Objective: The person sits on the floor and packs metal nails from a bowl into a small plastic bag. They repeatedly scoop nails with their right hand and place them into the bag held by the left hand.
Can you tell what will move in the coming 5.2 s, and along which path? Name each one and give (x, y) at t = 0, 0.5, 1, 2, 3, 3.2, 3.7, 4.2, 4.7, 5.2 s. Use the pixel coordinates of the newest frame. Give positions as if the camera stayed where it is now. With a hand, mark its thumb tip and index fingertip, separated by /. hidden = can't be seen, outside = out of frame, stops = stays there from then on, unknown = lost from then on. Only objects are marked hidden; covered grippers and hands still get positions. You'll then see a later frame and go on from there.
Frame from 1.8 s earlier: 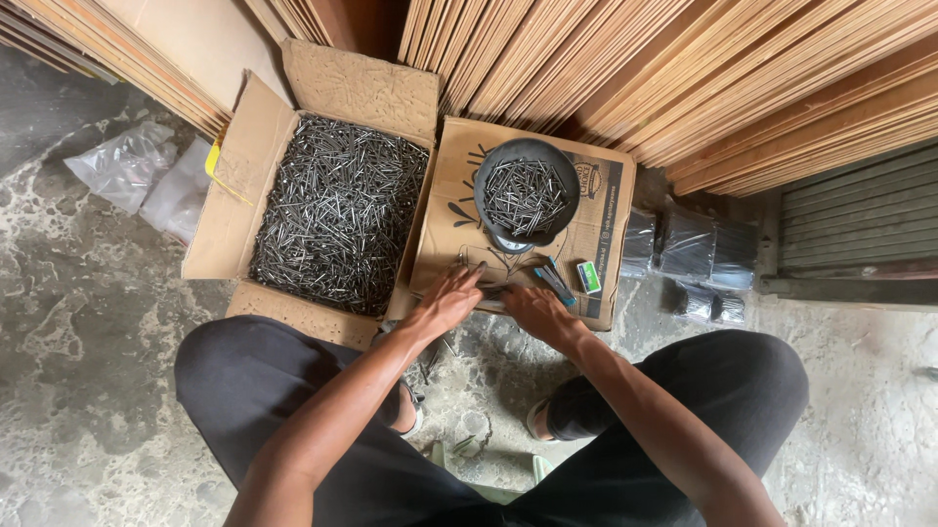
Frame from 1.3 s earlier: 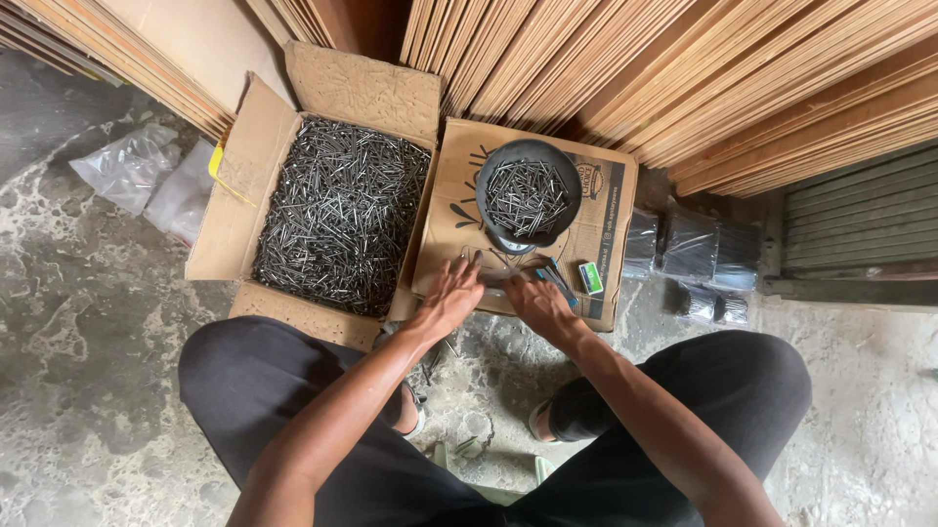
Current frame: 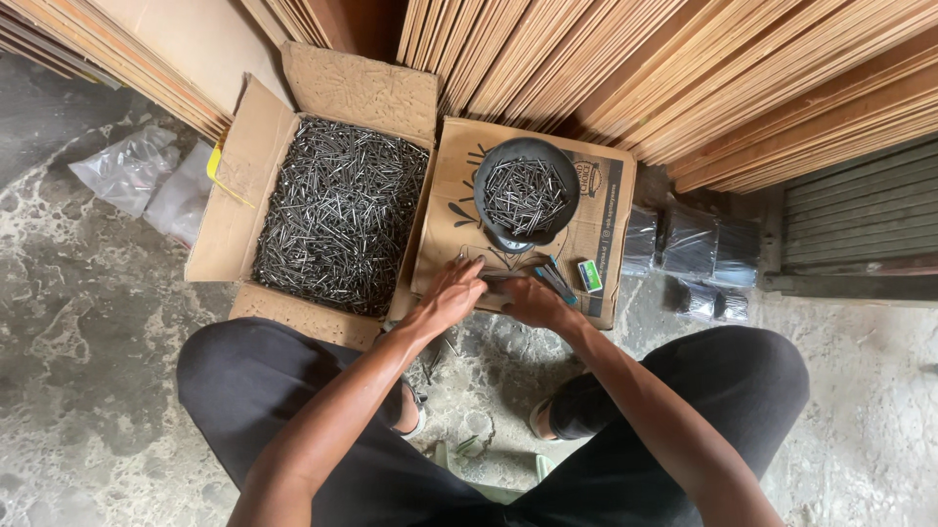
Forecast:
pinch of metal nails: hidden hidden hidden hidden hidden hidden hidden hidden (523, 201) (529, 255)
left hand: (477, 286)/(472, 294) (475, 284)/(479, 273) (473, 288)/(473, 271) (472, 279)/(473, 278) (473, 280)/(474, 270) (472, 281)/(488, 258) (470, 281)/(461, 287) (471, 281)/(463, 285) (469, 280)/(461, 286) (471, 293)/(467, 298)
right hand: (497, 307)/(499, 294) (516, 305)/(521, 302) (541, 234)/(538, 233) (535, 211)/(532, 206) (503, 286)/(503, 281) (505, 286)/(511, 288) (525, 236)/(523, 228) (503, 225)/(506, 217) (511, 207)/(516, 200) (526, 259)/(526, 252)

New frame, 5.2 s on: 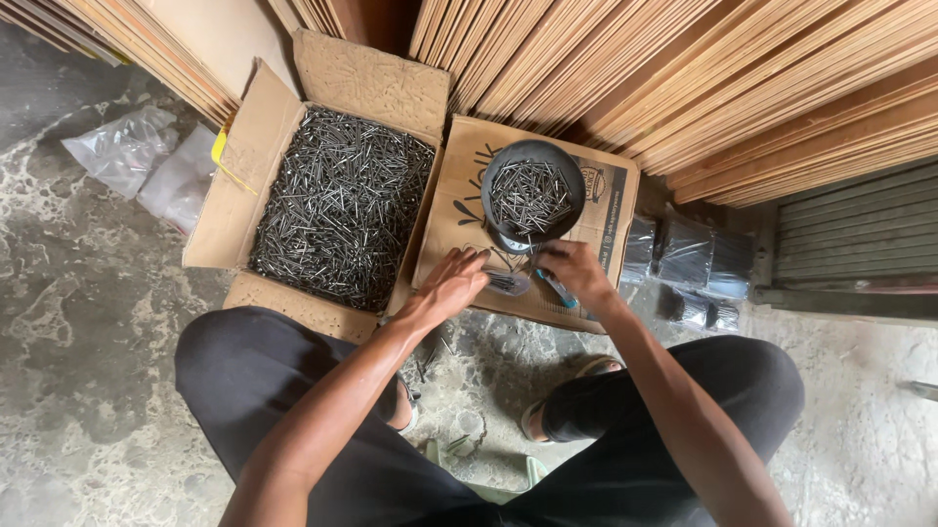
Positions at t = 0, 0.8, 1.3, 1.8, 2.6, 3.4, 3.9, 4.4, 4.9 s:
left hand: (474, 292)/(469, 297) (474, 283)/(471, 288) (473, 288)/(466, 293) (474, 282)/(466, 287) (475, 284)/(470, 288) (471, 280)/(472, 283) (476, 279)/(481, 269) stops
right hand: (533, 260)/(532, 254) (508, 291)/(511, 289) (533, 245)/(531, 239) (516, 234)/(516, 218) (529, 237)/(523, 232) (500, 288)/(502, 279) (523, 266)/(527, 264) (510, 227)/(509, 223) (527, 218)/(528, 219)

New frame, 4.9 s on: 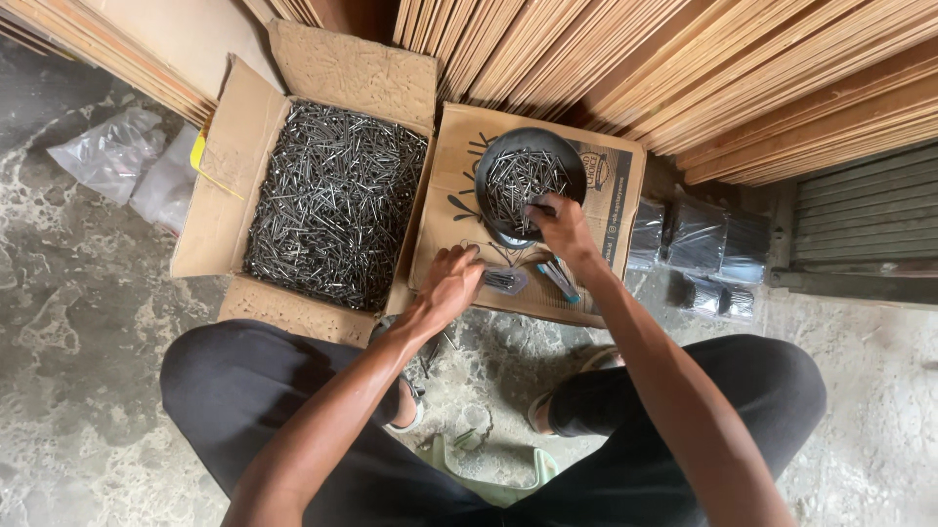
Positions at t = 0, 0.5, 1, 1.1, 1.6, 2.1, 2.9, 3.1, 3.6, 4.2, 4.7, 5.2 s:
pinch of metal nails: hidden hidden hidden hidden hidden hidden (534, 215) (514, 260) hidden hidden hidden hidden
left hand: (475, 274)/(474, 268) (475, 281)/(477, 275) (476, 278)/(474, 271) (476, 277)/(473, 268) (478, 285)/(473, 281) (473, 276)/(472, 272) (473, 279)/(471, 275) (472, 287)/(470, 280) (474, 286)/(475, 275) (471, 276)/(493, 262) (473, 277)/(471, 288) (470, 278)/(465, 282)
right hand: (524, 212)/(526, 213) (508, 276)/(501, 267) (519, 284)/(515, 287) (519, 290)/(520, 293) (524, 223)/(531, 213) (521, 213)/(526, 208) (530, 221)/(526, 221) (513, 267)/(510, 265) (518, 280)/(510, 283) (515, 282)/(515, 288) (527, 223)/(526, 209) (515, 199)/(519, 193)

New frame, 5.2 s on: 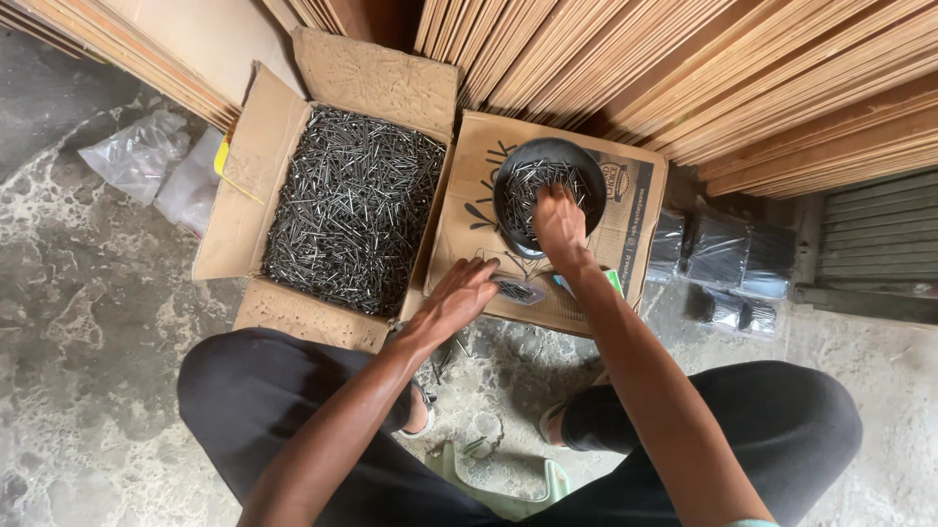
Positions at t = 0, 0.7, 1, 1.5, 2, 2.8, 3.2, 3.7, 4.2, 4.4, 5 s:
pinch of metal nails: hidden (570, 223) (562, 281) (528, 284) hidden hidden hidden hidden hidden hidden hidden
pinch of metal nails: hidden hidden hidden hidden hidden hidden hidden (556, 210) (568, 234) (547, 281) hidden
left hand: (486, 291)/(481, 295) (493, 288)/(495, 289) (494, 295)/(498, 291) (484, 299)/(489, 299) (483, 298)/(483, 302) (491, 288)/(498, 282) (491, 288)/(493, 283) (490, 290)/(494, 285) (495, 296)/(500, 290) (493, 298)/(497, 291) (492, 303)/(497, 298)
right hand: (534, 211)/(538, 205) (560, 229)/(559, 230) (554, 293)/(554, 289) (532, 295)/(539, 295) (532, 294)/(529, 292) (554, 266)/(553, 262) (557, 230)/(548, 228) (553, 222)/(551, 218) (561, 236)/(558, 241) (543, 287)/(541, 282) (520, 300)/(520, 299)

